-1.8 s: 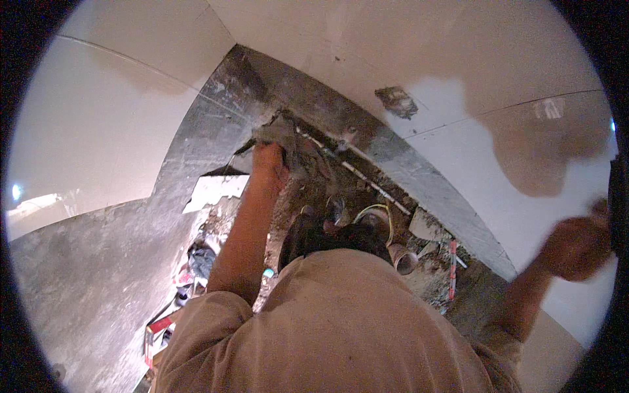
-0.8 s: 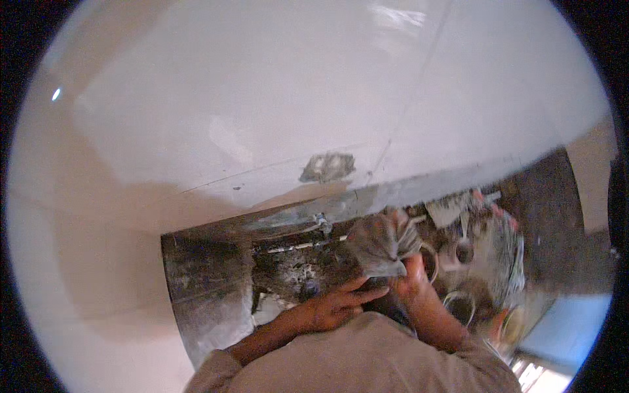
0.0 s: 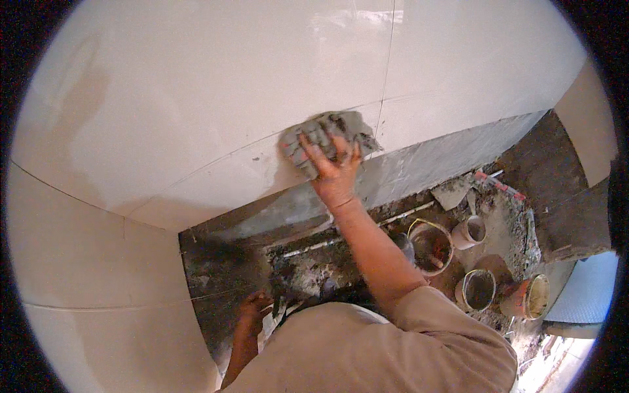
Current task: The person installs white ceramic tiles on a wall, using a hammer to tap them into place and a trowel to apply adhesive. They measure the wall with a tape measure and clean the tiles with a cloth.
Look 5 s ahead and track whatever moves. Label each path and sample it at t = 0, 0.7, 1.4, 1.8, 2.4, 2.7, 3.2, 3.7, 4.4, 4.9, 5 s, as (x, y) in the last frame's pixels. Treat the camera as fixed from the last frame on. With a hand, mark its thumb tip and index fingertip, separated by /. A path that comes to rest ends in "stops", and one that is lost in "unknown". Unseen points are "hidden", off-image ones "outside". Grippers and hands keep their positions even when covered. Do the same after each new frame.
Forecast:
grey cleaning cloth: (327, 140) (364, 147) (332, 203) (334, 168) (320, 139) (190, 196) (322, 161) (368, 138) (285, 196) (320, 220) (330, 229)
left hand: (264, 294)/(264, 291) (274, 297)/(272, 293) (271, 291)/(270, 286) (269, 298)/(267, 295) (268, 293)/(267, 291) (266, 288)/(266, 285) (263, 286)/(262, 281) (268, 278)/(267, 273) (261, 275)/(259, 268) (268, 269)/(270, 259) (289, 254)/(293, 239)
right hand: (307, 164)/(302, 140) (365, 166)/(371, 137) (342, 193)/(346, 174) (346, 167)/(352, 153) (309, 149)/(311, 130) (184, 225)/(176, 223) (314, 177)/(320, 159) (360, 147)/(383, 131) (290, 202)/(293, 181) (324, 206)/(310, 201) (342, 208)/(321, 200)

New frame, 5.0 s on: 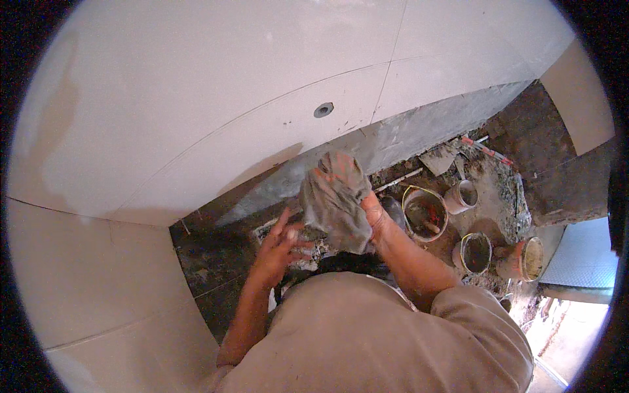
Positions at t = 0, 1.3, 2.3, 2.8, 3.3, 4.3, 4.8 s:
grey cleaning cloth: (337, 199) (304, 169) (302, 194) (323, 86) (142, 198) (126, 250) (185, 269)
left hand: (295, 231)/(296, 215) (254, 237)/(258, 234) (236, 166)/(203, 143) (177, 212)/(142, 215) (241, 294)/(221, 288) (273, 304)/(261, 295) (292, 320)/(282, 312)
right hand: (348, 176)/(324, 170) (292, 163)/(316, 153) (310, 201)/(308, 177) (304, 102)/(302, 74) (154, 228)/(150, 223) (137, 262)/(119, 229) (170, 264)/(171, 254)

